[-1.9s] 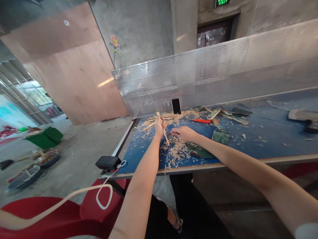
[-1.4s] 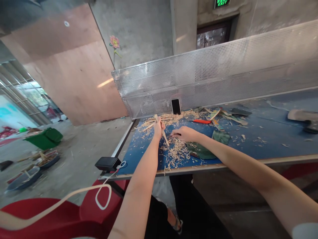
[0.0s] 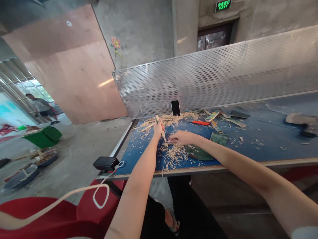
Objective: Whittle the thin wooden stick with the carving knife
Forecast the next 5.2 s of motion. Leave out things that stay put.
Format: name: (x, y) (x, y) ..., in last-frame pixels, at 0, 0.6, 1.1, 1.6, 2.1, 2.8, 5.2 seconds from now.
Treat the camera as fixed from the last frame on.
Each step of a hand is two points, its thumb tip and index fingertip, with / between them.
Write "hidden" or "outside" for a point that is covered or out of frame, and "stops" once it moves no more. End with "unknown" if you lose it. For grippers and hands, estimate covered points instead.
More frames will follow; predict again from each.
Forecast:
thin wooden stick: (162, 131) (163, 130) (162, 129) (161, 130) (161, 131) (164, 133) (166, 136)
slim dark red carving knife: (173, 140) (171, 134) (173, 135) (171, 135) (173, 142) (174, 134) (180, 133)
left hand: (162, 116)/(161, 123) (162, 117)/(162, 121) (160, 115)/(161, 118) (155, 115)/(162, 120) (155, 115)/(160, 122) (163, 116)/(164, 122) (165, 124)/(166, 127)
right hand: (172, 142)/(174, 145) (169, 135)/(169, 136) (171, 137)/(171, 138) (169, 136)/(169, 137) (177, 144)/(175, 146) (171, 136)/(171, 137) unknown

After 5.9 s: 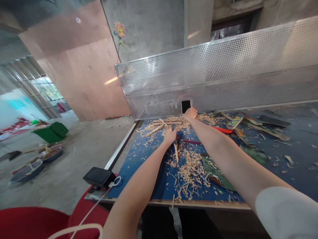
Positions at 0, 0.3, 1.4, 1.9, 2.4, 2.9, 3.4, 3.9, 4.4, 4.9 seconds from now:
thin wooden stick: (175, 144) (176, 145) (175, 144) (172, 143) (172, 141) (171, 138) (171, 139) (172, 139) (174, 137) (175, 137)
slim dark red carving knife: (191, 141) (191, 141) (191, 141) (191, 141) (192, 139) (194, 142) (188, 133) (195, 133) (187, 142) (187, 144)
left hand: (177, 128)/(176, 133) (177, 128)/(177, 133) (176, 127)/(177, 132) (171, 124)/(172, 129) (170, 122)/(170, 127) (170, 123)/(170, 127) (172, 122)/(170, 127) (175, 124)/(171, 126) (177, 119)/(173, 121) (178, 120)/(175, 121)
right hand: (182, 115)/(191, 109) (182, 114)/(191, 109) (183, 108)/(186, 101) (188, 134)/(185, 134) (188, 139)/(191, 138) (192, 145)/(193, 143) (191, 136)/(190, 136) (194, 134)/(194, 138) (184, 142)/(182, 142) (186, 145)/(183, 144)

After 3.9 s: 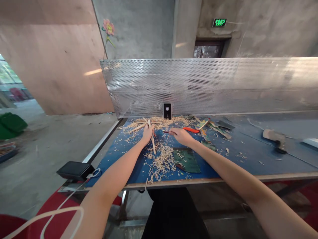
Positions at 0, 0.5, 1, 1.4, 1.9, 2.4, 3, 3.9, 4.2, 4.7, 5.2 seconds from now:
slim dark red carving knife: (170, 132) (163, 139) (163, 141) (163, 145) (163, 149) (163, 140) (162, 140) (162, 143) (163, 145) (161, 148) (164, 147)
left hand: (155, 124)/(152, 126) (157, 120)/(154, 121) (158, 120)/(155, 121) (156, 119)/(153, 120) (158, 119)/(154, 119) (159, 118)/(155, 122) (156, 121)/(155, 123) (159, 121)/(154, 126) (156, 119)/(152, 126) stops
right hand: (169, 132)/(169, 136) (161, 139)/(160, 139) (162, 142)/(160, 141) (162, 145)/(161, 145) (161, 148)/(162, 148) (162, 142)/(162, 141) (162, 142)/(161, 141) (160, 145)/(160, 146) (161, 146)/(159, 147) (160, 149)/(160, 150) (163, 148)/(163, 151)

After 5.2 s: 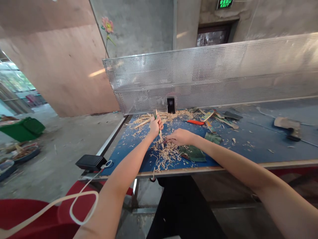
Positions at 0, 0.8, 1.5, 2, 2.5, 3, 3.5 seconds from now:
thin wooden stick: (160, 128) (156, 127) (166, 124) (171, 123) stops
slim dark red carving knife: (169, 139) (170, 133) (181, 116) (181, 122) (180, 123) (177, 126) (177, 124)
right hand: (168, 140)/(168, 143) (171, 134)/(167, 134) (182, 118)/(179, 117) (179, 123)/(178, 123) (179, 124)/(179, 125) (178, 127)/(176, 126) (176, 125)/(175, 127)

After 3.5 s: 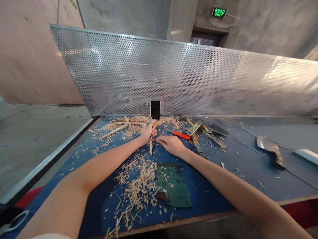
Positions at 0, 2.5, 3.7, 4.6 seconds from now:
slim dark red carving knife: (159, 139) (159, 151) (158, 140) (157, 154)
right hand: (157, 142)/(156, 142) (157, 152)/(160, 153) (158, 143)/(157, 139) (157, 154)/(158, 157)

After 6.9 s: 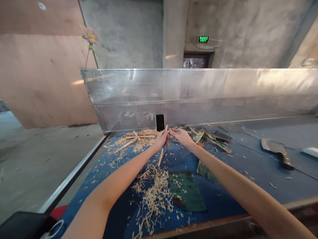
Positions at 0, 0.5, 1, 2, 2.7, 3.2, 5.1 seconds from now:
thin wooden stick: (163, 145) (173, 140) (161, 141) (164, 140) (169, 140) (162, 140) (171, 145)
slim dark red carving knife: (173, 135) (181, 143) (165, 145) (168, 145) (175, 139) (175, 137) hidden
left hand: (171, 130)/(170, 134) (174, 149)/(169, 153) (169, 146)/(162, 148) (168, 144)/(164, 149) (171, 146)/(168, 152) (165, 142)/(162, 150) (172, 156)/(169, 154)
right hand: (169, 131)/(171, 134) (179, 126)/(179, 133) (166, 146)/(166, 146) (167, 147)/(168, 149) (175, 138)/(176, 141) (175, 138)/(173, 142) unknown

